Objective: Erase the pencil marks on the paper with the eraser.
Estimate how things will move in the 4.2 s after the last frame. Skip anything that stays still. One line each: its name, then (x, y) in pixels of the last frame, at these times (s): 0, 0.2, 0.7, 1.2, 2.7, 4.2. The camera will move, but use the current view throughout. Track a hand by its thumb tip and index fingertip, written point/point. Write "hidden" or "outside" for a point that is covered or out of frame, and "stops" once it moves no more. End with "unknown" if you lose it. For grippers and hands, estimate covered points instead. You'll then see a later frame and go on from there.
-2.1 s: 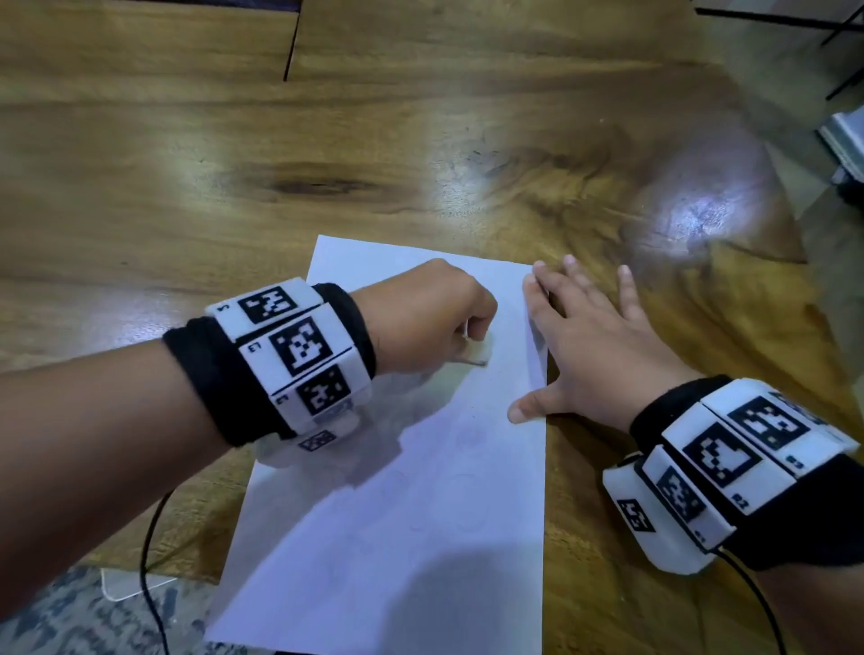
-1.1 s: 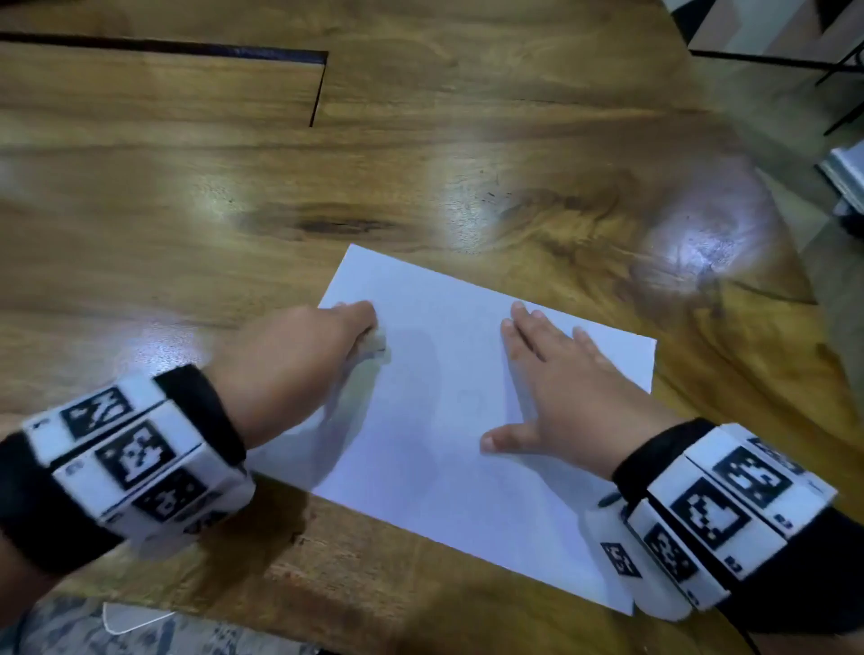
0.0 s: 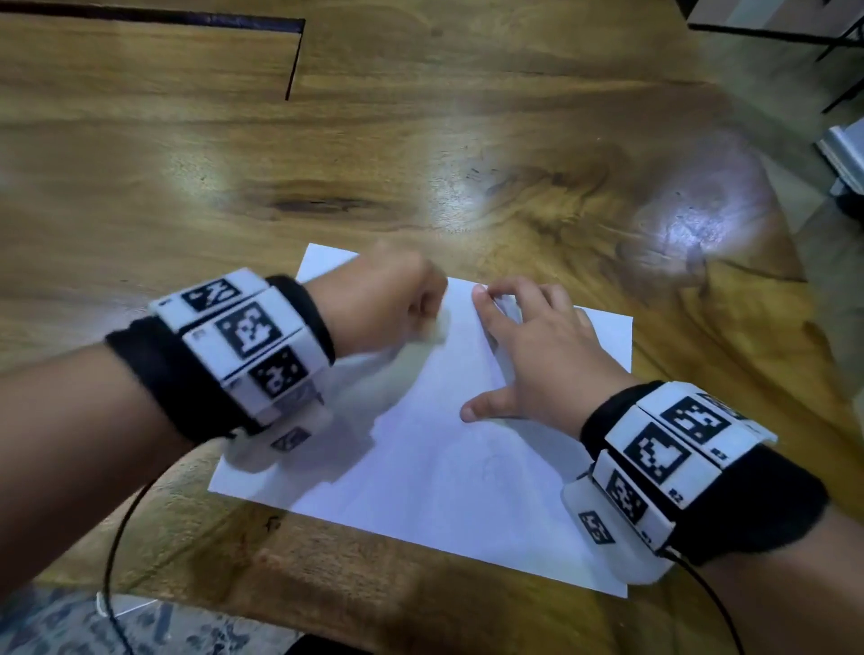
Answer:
small white eraser: (431, 325) (423, 326) (420, 353) (445, 328) (392, 426) (374, 450)
left hand: (426, 321)/(428, 319) (420, 319)/(417, 313) (415, 337)/(422, 337) (442, 320)/(444, 319) (389, 408)/(398, 411) (367, 442)/(369, 447)

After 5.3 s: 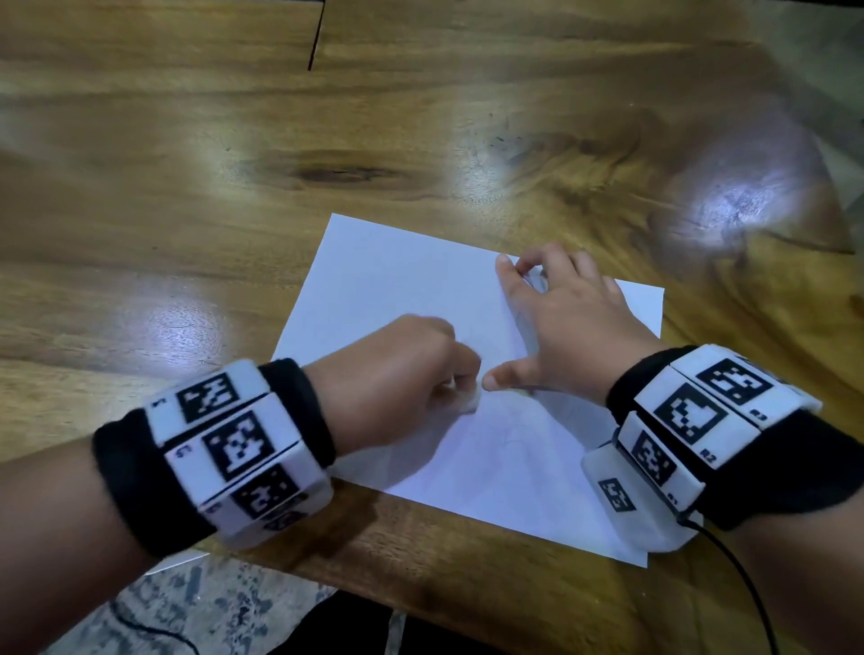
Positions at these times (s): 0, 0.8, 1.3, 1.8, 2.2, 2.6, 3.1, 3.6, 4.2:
small white eraser: (466, 400) (469, 373) (461, 431) (490, 326) (474, 355) (476, 350) (466, 357) (456, 377) (496, 292)
left hand: (468, 396)/(460, 405) (476, 368)/(474, 368) (448, 435)/(449, 441) (488, 315)/(492, 313) (470, 348)/(479, 346) (470, 338)/(480, 337) (469, 352)/(466, 348) (461, 378)/(451, 376) (491, 281)/(505, 279)
right hand: (472, 380)/(493, 254) (471, 379)/(495, 251) (509, 383)/(517, 263) (506, 383)/(512, 264) (506, 383)/(516, 262) (506, 382)/(516, 261) (493, 392)/(519, 263) stops

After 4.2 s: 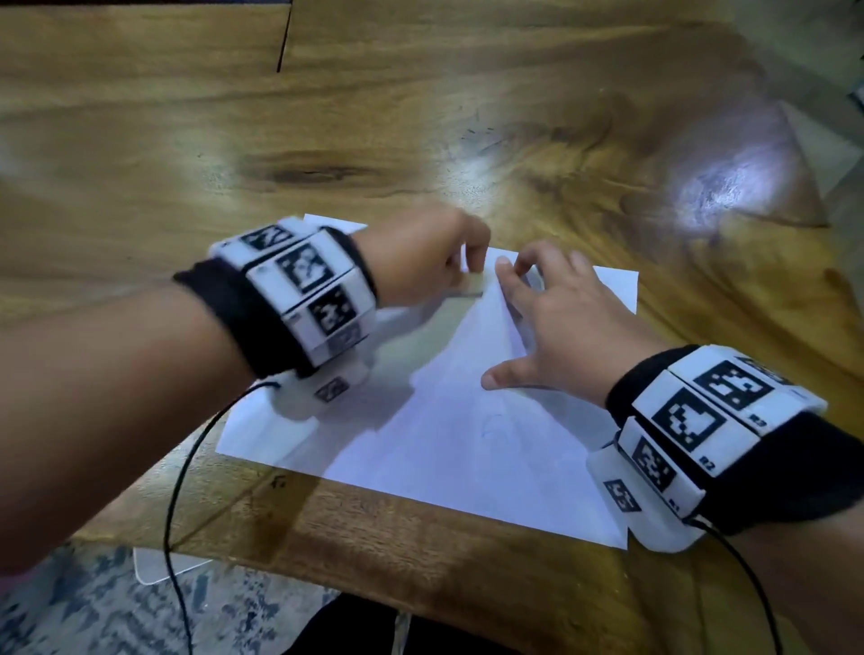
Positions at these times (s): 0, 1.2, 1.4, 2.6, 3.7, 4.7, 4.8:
small white eraser: (470, 284) (473, 319) (450, 438) (468, 429) (470, 395) (452, 397) (445, 460)
left hand: (464, 273)/(479, 270) (479, 307)/(479, 304) (442, 437)/(425, 445) (471, 428)/(442, 441) (467, 390)/(462, 402) (457, 396)/(441, 409) (437, 450)/(433, 469)
right hand: (470, 382)/(491, 256) (499, 356)/(478, 258) stops

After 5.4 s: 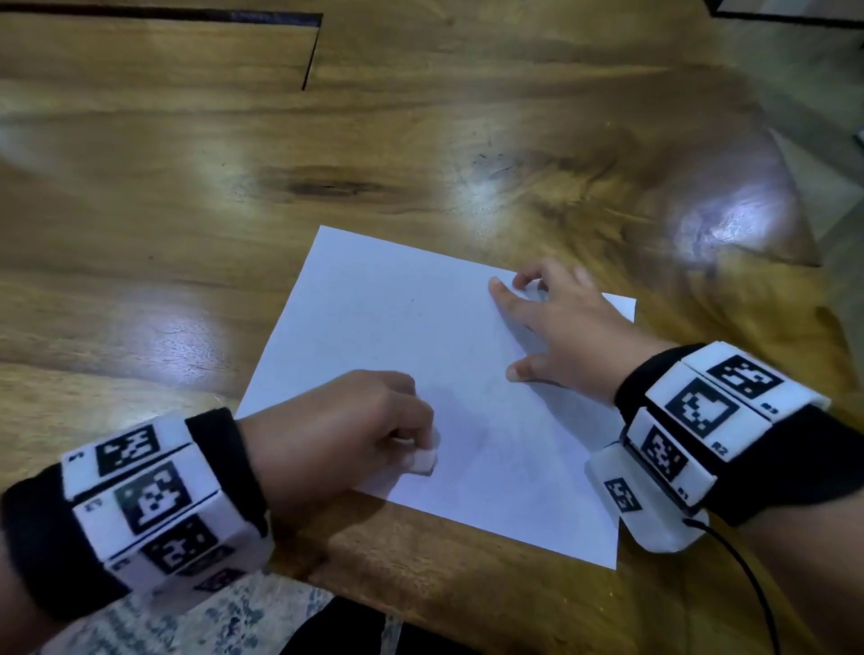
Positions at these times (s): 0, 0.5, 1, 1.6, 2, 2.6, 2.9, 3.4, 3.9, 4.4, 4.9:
small white eraser: (423, 461) (336, 427) (446, 297) (439, 308) (437, 319) (434, 358) (444, 317) (451, 343) (430, 380) (454, 297) (458, 353)
white sheet of paper: (444, 381) (381, 377) stops
left hand: (424, 459)/(427, 459) (339, 432)/(353, 423) (445, 292)/(453, 277) (441, 300)/(440, 297) (433, 311)/(433, 313) (435, 351)/(433, 353) (443, 312)/(443, 308) (446, 326)/(450, 329) (428, 373)/(428, 373) (464, 287)/(460, 281) (458, 342)/(457, 339)
right hand: (499, 368)/(484, 270) (436, 367)/(431, 269) (456, 391)/(481, 273) (453, 391)/(462, 277) (454, 391)/(463, 277) (453, 393)/(464, 276) (453, 394)/(464, 277) (453, 393)/(464, 277) (454, 395)/(464, 279) (462, 397)/(476, 278) (460, 398)/(476, 279)

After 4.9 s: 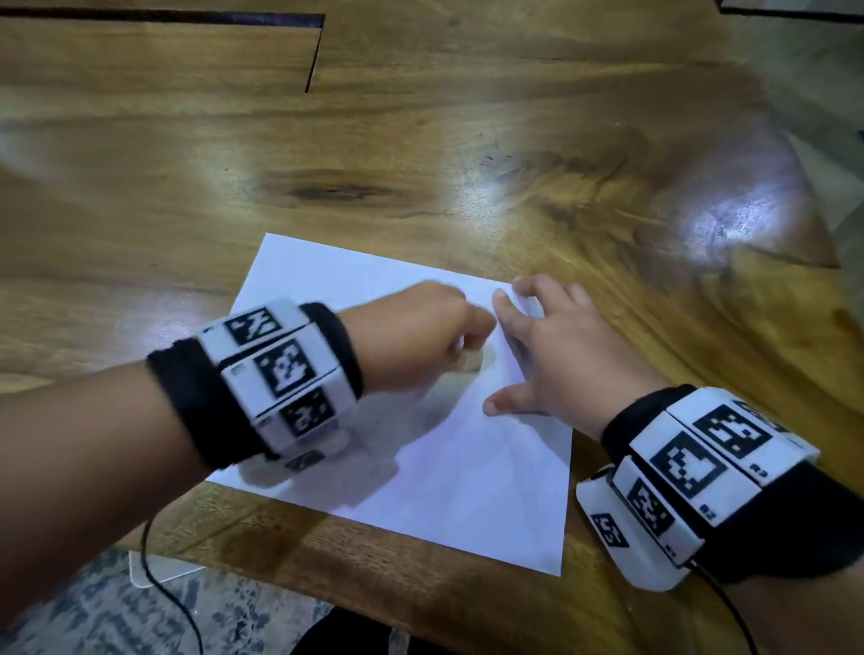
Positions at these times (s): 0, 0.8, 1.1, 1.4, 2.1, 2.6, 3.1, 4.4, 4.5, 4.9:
small white eraser: (468, 361) (469, 317) (469, 325) (432, 395) (446, 292) (475, 296) (450, 371) (455, 475) (448, 473) (428, 472)
left hand: (469, 349)/(467, 346) (470, 307)/(475, 300) (466, 315)/(472, 317) (435, 385)/(435, 384) (445, 283)/(449, 278) (474, 285)/(478, 281) (456, 364)/(443, 365) (454, 470)/(423, 478) (442, 453)/(428, 465) (413, 450)/(407, 464)

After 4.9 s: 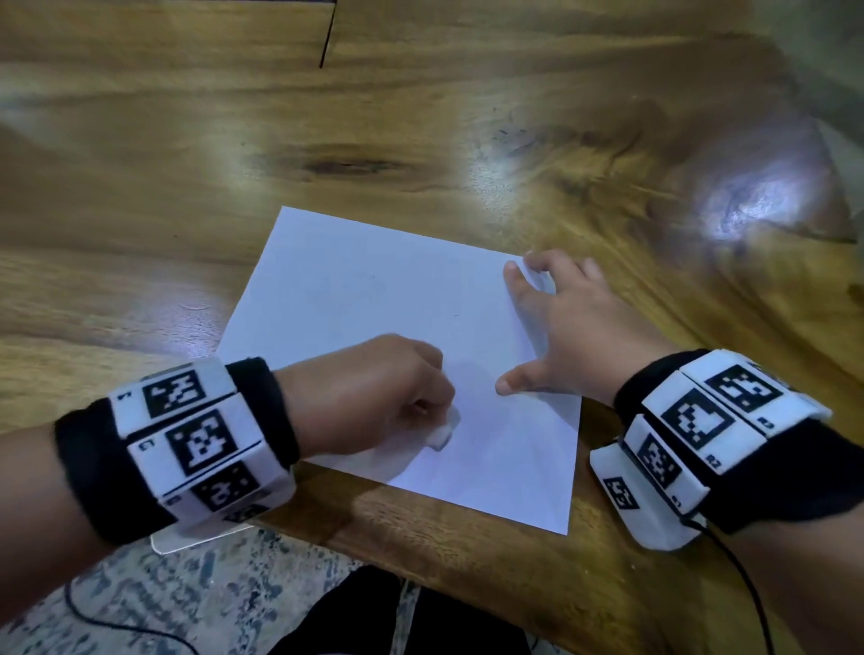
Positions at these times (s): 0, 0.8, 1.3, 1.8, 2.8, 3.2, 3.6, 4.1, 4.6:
small white eraser: (439, 435) (429, 440) (474, 429) (489, 420) (427, 472) (416, 461) (465, 464) (453, 449) (484, 325)
left hand: (424, 414)/(419, 427) (417, 426)/(411, 434) (472, 421)/(459, 432) (480, 409)/(469, 422) (412, 432)/(425, 422) (415, 446)/(415, 457) (440, 438)/(436, 459) (442, 436)/(451, 450) (464, 312)/(488, 315)
right hand: (486, 386)/(504, 257) (487, 385)/(502, 256) (487, 386)/(504, 256) (489, 385)/(504, 259) (488, 386)/(504, 257) (487, 386)/(503, 257) (488, 386)/(504, 257) (487, 384)/(503, 253) (517, 398)/(547, 266)

